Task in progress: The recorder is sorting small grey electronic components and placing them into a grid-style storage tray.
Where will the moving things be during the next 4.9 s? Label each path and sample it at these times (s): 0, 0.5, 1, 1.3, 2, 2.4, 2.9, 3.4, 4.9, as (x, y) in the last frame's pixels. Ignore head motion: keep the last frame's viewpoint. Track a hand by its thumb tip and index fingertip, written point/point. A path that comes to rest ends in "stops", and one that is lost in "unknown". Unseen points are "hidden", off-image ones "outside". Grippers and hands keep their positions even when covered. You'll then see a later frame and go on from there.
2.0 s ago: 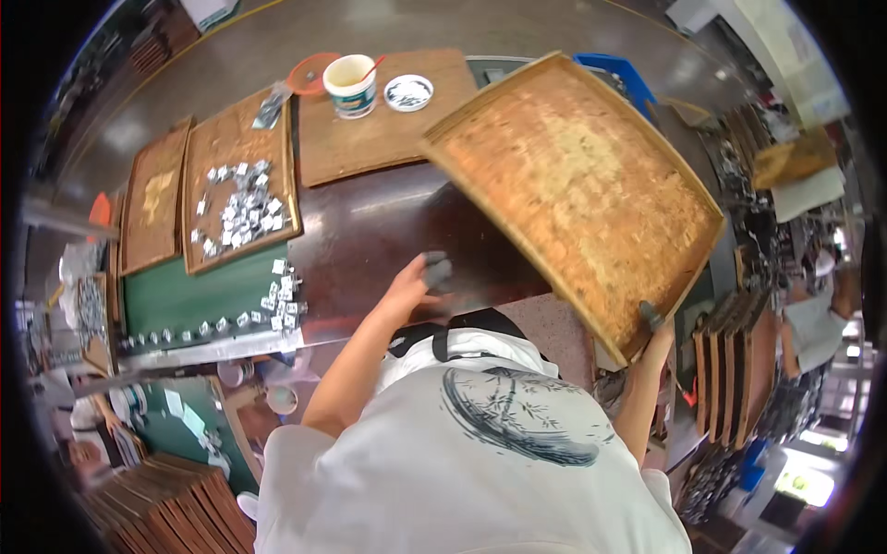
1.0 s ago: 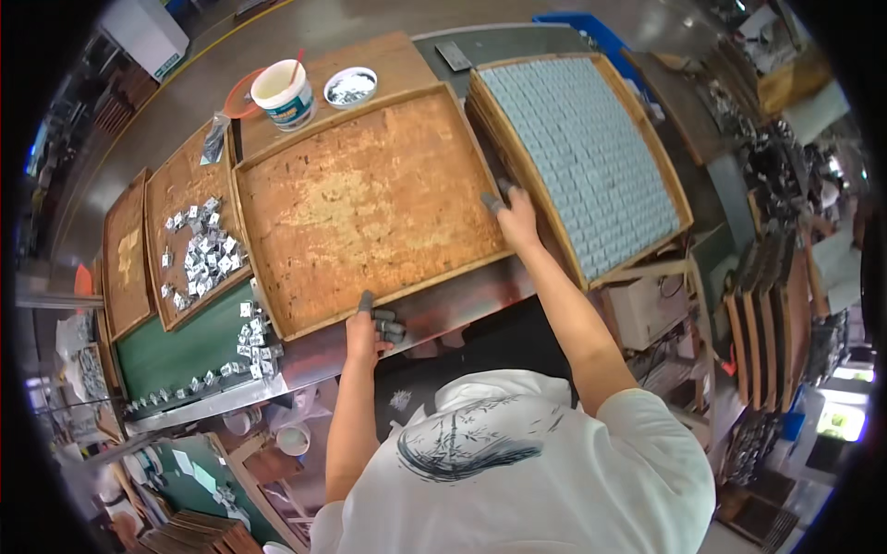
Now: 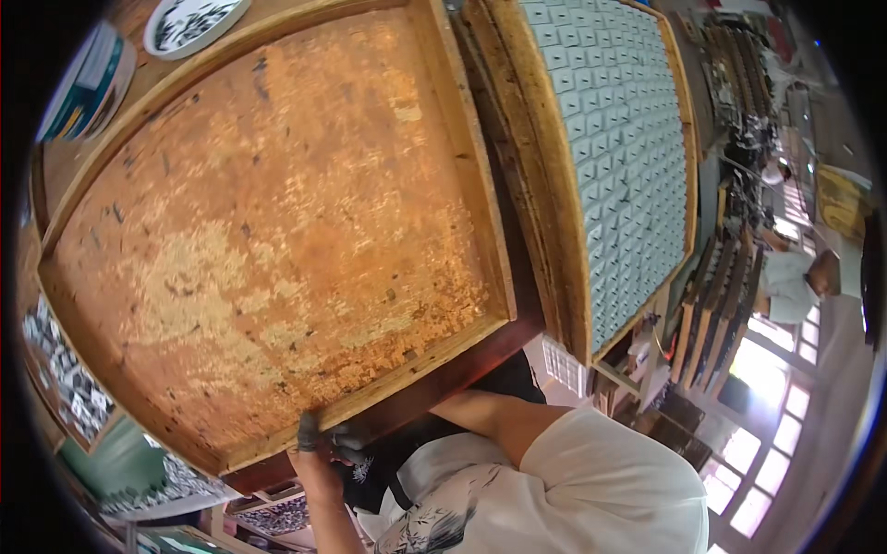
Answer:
large bunch of grey components: (183, 479) (183, 479) (183, 479) (183, 479) (172, 439) (168, 444) (153, 463) (147, 324) (165, 254)
left hand: (293, 423)/(325, 429) (287, 395)/(324, 410) (297, 428)/(297, 413) (240, 489)/(200, 509) (182, 446)/(147, 440) (186, 438)/(140, 441) (181, 478)/(139, 462) (180, 351)/(128, 315) (149, 449)/(137, 445)
right hand: (390, 405)/(385, 391) (349, 369)/(342, 353) (427, 415)/(418, 396) (318, 507)/(273, 493) (184, 440)/(141, 429) (171, 436)/(131, 422) (165, 452)/(122, 424) (165, 356)/(108, 251) (174, 455)/(164, 441)

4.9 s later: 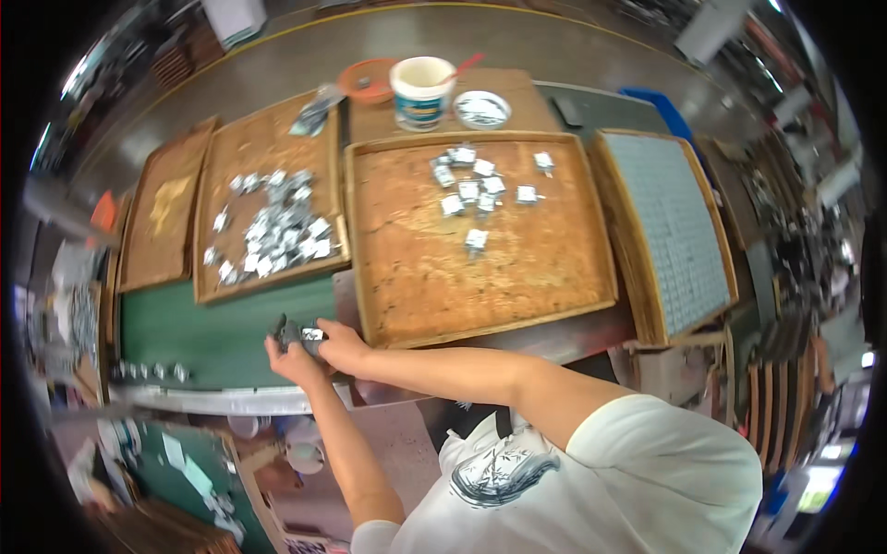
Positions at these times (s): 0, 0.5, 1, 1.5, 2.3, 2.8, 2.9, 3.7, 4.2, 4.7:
small handful of grey components: (308, 337) (453, 216) (496, 271) stops
left hand: (292, 325)/(283, 314) (447, 213)/(448, 195) (547, 150)/(548, 139) (661, 161)/(669, 165) (658, 162)/(662, 165) (657, 164)/(662, 164) (661, 168)/(665, 166) (689, 225)/(688, 226) (673, 235)/(675, 234) (663, 237)/(662, 237)
right hand: (323, 335)/(317, 326) (469, 225)/(469, 204) (581, 302)/(584, 298) (588, 334)/(593, 325) (589, 331)/(596, 311) (590, 330)/(598, 310) (590, 330)/(597, 312) (690, 249)/(706, 235) (674, 258)/(686, 251) (668, 254)/(678, 243)

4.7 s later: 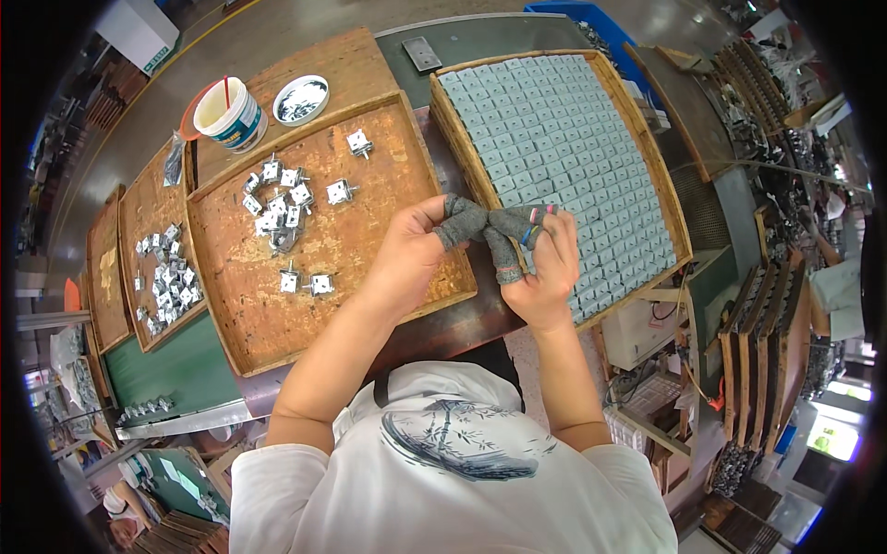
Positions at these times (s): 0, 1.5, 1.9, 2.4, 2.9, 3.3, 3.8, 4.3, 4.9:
small thin metal pin: (486, 216) (450, 215) (453, 214) (465, 215) (459, 212) (456, 211) (431, 204) (425, 201) (412, 212)
left hand: (474, 220)/(480, 218) (437, 224)/(444, 205) (437, 227)/(444, 206) (447, 223)/(452, 204) (443, 221)/(446, 203) (439, 221)/(443, 202) (420, 211)/(424, 199) (414, 210)/(416, 198) (398, 224)/(397, 205)
right hand: (503, 237)/(510, 221) (489, 256)/(488, 237) (490, 296)/(487, 276) (484, 312)/(485, 293) (484, 315)/(482, 294) (482, 311)/(482, 295) (476, 311)/(473, 293) (477, 308)/(481, 292) (453, 288)/(453, 268)

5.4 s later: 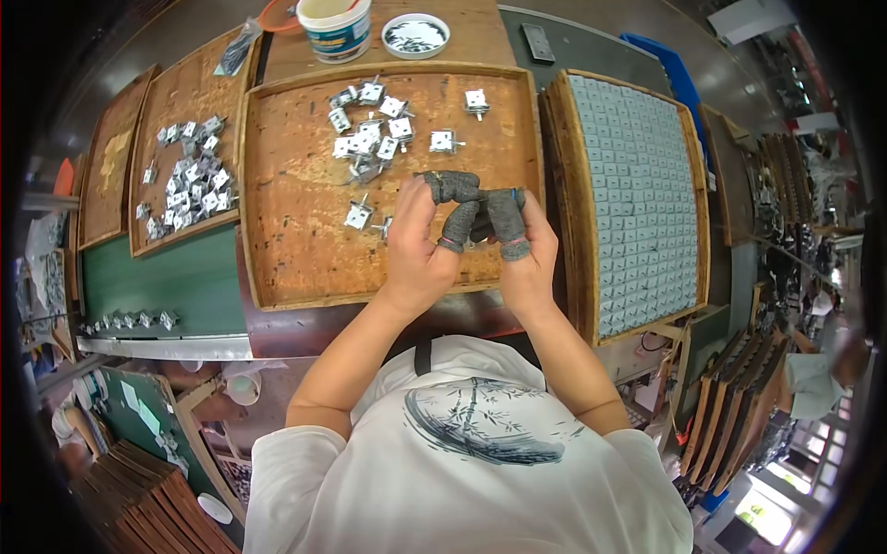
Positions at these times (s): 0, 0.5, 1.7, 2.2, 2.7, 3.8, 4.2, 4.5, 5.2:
small thin metal pin: (481, 198) (415, 204) (425, 210) (428, 211) hidden hidden hidden hidden hidden
left hand: (460, 214)/(464, 190) (406, 213)/(406, 197) (407, 230)/(412, 202) (409, 228)/(414, 204) (440, 216)/(448, 196) (632, 115)/(645, 110) (627, 116)/(639, 110) (624, 115)/(636, 109) (631, 113)/(638, 111)
right hand: (498, 211)/(484, 203) (458, 204)/(443, 205) (450, 208)/(431, 213) (449, 208)/(434, 212) (519, 231)/(509, 230) (503, 300)/(509, 288) (505, 301)/(511, 288) (497, 299)/(507, 280) (494, 299)/(503, 278)

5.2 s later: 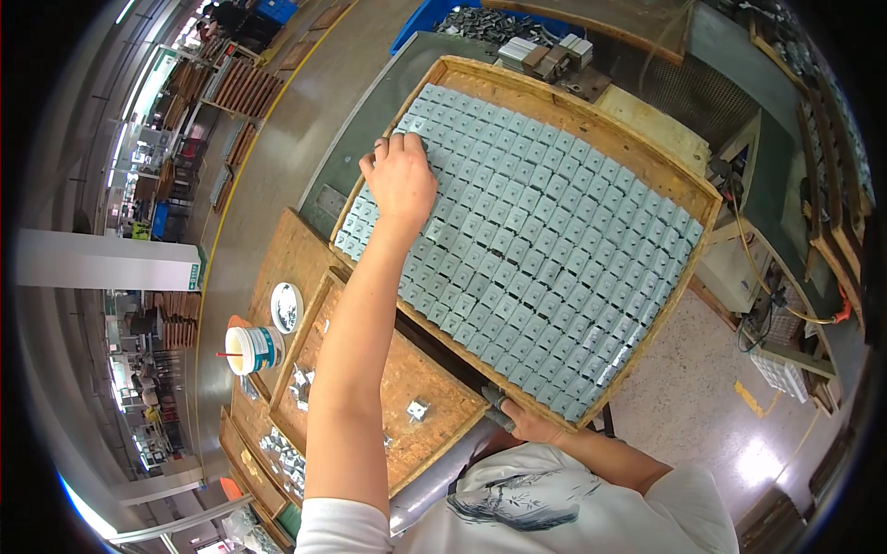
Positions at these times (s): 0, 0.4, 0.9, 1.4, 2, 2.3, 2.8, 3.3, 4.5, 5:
small dark metal pin: hidden hidden hidden hidden hidden hidden hidden hidden (393, 209) (393, 247)
left hand: (409, 164)/(411, 151) (411, 162)/(414, 150) (416, 167)/(415, 151) (416, 166)/(419, 152) (414, 157)/(416, 147) (412, 154)/(413, 145) (418, 157)/(417, 142) (414, 144)/(413, 129) (378, 203)/(385, 193) (379, 251)/(390, 238)
right hand: (502, 412)/(492, 394) (505, 415)/(497, 400) (507, 416)/(499, 403) (509, 414)/(501, 401) (509, 415)/(500, 400) (504, 412)/(492, 393) (506, 413)/(502, 399) (502, 406)/(492, 388) (502, 430)/(500, 412) (468, 354)/(463, 337)

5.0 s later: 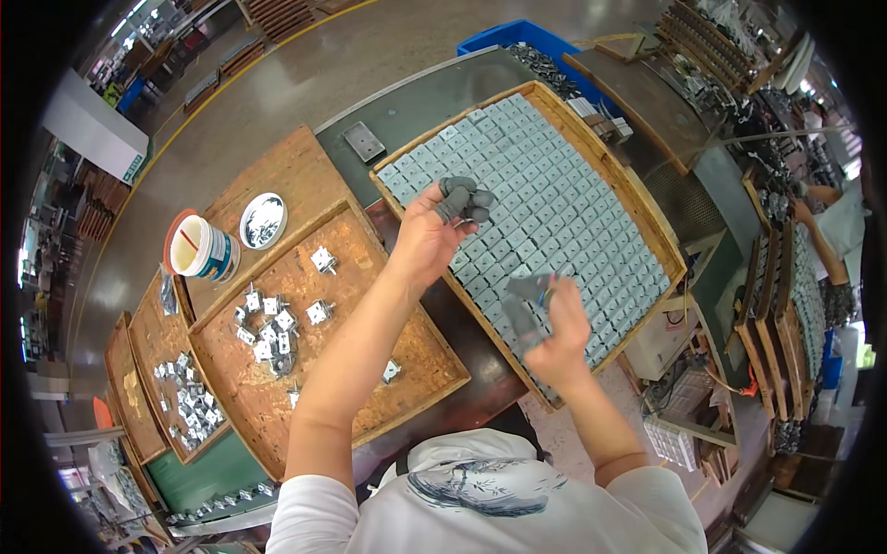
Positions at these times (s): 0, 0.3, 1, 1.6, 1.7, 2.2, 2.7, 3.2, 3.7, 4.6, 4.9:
small dark metal pin: (470, 195) (460, 240) (322, 330) (287, 201) hidden hidden hidden hidden hidden hidden hidden
few grey components: hidden hidden (252, 489) (252, 489) (252, 489) (252, 489) (252, 489) (252, 489) (252, 489) (232, 454) (208, 421)
left hand: (458, 192)/(468, 187) (447, 240)/(459, 221) (303, 348)/(319, 319) (279, 399)/(293, 403) (280, 399)/(295, 404) (258, 386)/(258, 380) (295, 405)/(288, 395) (293, 413)/(288, 407) (267, 465)/(235, 464) (246, 452)/(232, 451) (218, 423)/(202, 419)
right hand: (508, 308)/(520, 288) (474, 262)/(483, 245) (342, 331)/(334, 327) (287, 196)/(296, 188) (291, 191)/(296, 183) (265, 385)/(269, 375) (293, 418)/(298, 414) (308, 442)/(305, 441) (363, 438)/(374, 435) (367, 462)/(375, 457) (375, 452)/(383, 444)

